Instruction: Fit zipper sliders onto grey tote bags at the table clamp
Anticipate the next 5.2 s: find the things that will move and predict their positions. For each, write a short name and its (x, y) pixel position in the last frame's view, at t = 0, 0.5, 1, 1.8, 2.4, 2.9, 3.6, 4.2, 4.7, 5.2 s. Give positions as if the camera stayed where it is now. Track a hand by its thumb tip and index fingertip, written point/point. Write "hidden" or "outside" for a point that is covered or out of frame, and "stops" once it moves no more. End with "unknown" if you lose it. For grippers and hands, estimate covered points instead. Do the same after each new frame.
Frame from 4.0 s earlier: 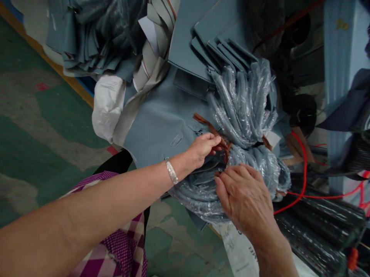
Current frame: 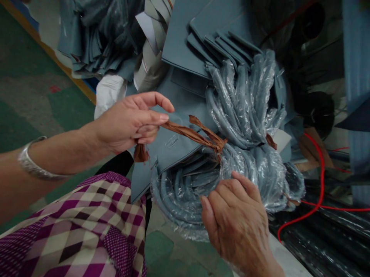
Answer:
brown fabric tie strip: (194, 135) (213, 143) (208, 136) (187, 130) (198, 126) (203, 138) (211, 140) (208, 145) (222, 137) (221, 137)
bundle of grey tote bags with plastic-wrapped handles: (219, 181) (219, 180) (219, 181) (218, 187) (217, 188) (219, 185) (224, 181) (218, 195) stops
left hand: (163, 125)/(169, 120) (190, 136)/(183, 138) (215, 124)/(209, 129) (217, 146)/(215, 148) (233, 148)/(219, 144) (169, 120)/(166, 114) (205, 151)/(205, 143) (227, 167)/(220, 173) (235, 156)/(231, 148) (237, 158)/(230, 159)
right hand: (205, 197)/(209, 213) (194, 189)/(200, 203) (195, 186)/(199, 200) (192, 184)/(196, 197) (193, 184)/(197, 197) (192, 186)/(196, 199) (192, 185)/(195, 193) (228, 143)/(227, 146) (246, 137)/(242, 136) (240, 131)/(242, 134)

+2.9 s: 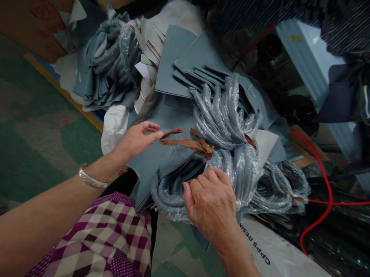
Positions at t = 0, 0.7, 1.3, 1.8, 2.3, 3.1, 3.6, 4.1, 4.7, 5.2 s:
brown fabric tie strip: (194, 145) (200, 145) (200, 150) (210, 142) (209, 142) (205, 137) (222, 135) (217, 138) (210, 141) (192, 127)
bundle of grey tote bags with plastic-wrapped handles: (207, 178) (210, 174) (210, 189) (209, 185) (208, 184) (197, 186) stops
left hand: (164, 133)/(162, 129) (196, 154)/(196, 149) (217, 166)/(213, 173) (222, 156)/(219, 150) (223, 157)/(218, 159) (211, 154)/(207, 156) (211, 144)/(212, 151) unknown
right hand: (186, 183)/(191, 195) (186, 182)/(190, 190) (216, 146)/(217, 149) (227, 139)/(226, 139) (223, 134)/(225, 137) (204, 134)/(209, 134) (231, 121)/(233, 123) (189, 120)/(196, 119) (229, 109)/(226, 128) (196, 138)/(190, 142)

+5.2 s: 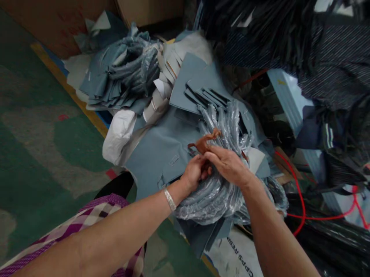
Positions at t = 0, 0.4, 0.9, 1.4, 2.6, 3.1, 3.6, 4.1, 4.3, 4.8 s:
brown fabric tie strip: (203, 144) (195, 154) (197, 149) (194, 152) (196, 138) (200, 154) (203, 166) (220, 167) (231, 170) (224, 180)
left hand: (209, 158)/(211, 166) (212, 163)/(212, 165) (205, 167)/(205, 165) (202, 169)/(202, 166) unknown
right hand: (209, 155)/(202, 157) (204, 155)/(198, 155) (202, 145)/(200, 145) (197, 151)/(196, 150) (175, 150)/(174, 142) unknown

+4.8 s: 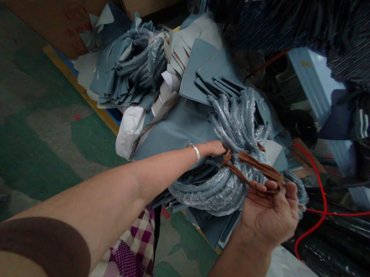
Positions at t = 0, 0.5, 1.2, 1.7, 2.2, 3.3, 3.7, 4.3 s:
brown fabric tie strip: (240, 172) (236, 169) (228, 160) (228, 151) (221, 138) (219, 150) (211, 152) (213, 152)
bundle of grey tote bags with plastic-wrapped handles: (215, 189) (215, 189) (215, 189) (215, 189) (211, 177) (217, 182) (215, 174) (215, 174)
left hand: (225, 151)/(224, 152) (210, 144)/(215, 141) (206, 124)/(209, 128) (206, 160)/(209, 163) (199, 164)/(196, 172) (194, 161)/(191, 164) (191, 166)/(192, 169) (193, 168)/(200, 169)
right hand: (274, 188)/(288, 184) (274, 184)/(286, 180) (261, 177)/(274, 173) (242, 153)/(259, 141) (228, 150)/(232, 143) (207, 178)/(210, 189) (211, 163)/(209, 153) (209, 171)/(205, 171)

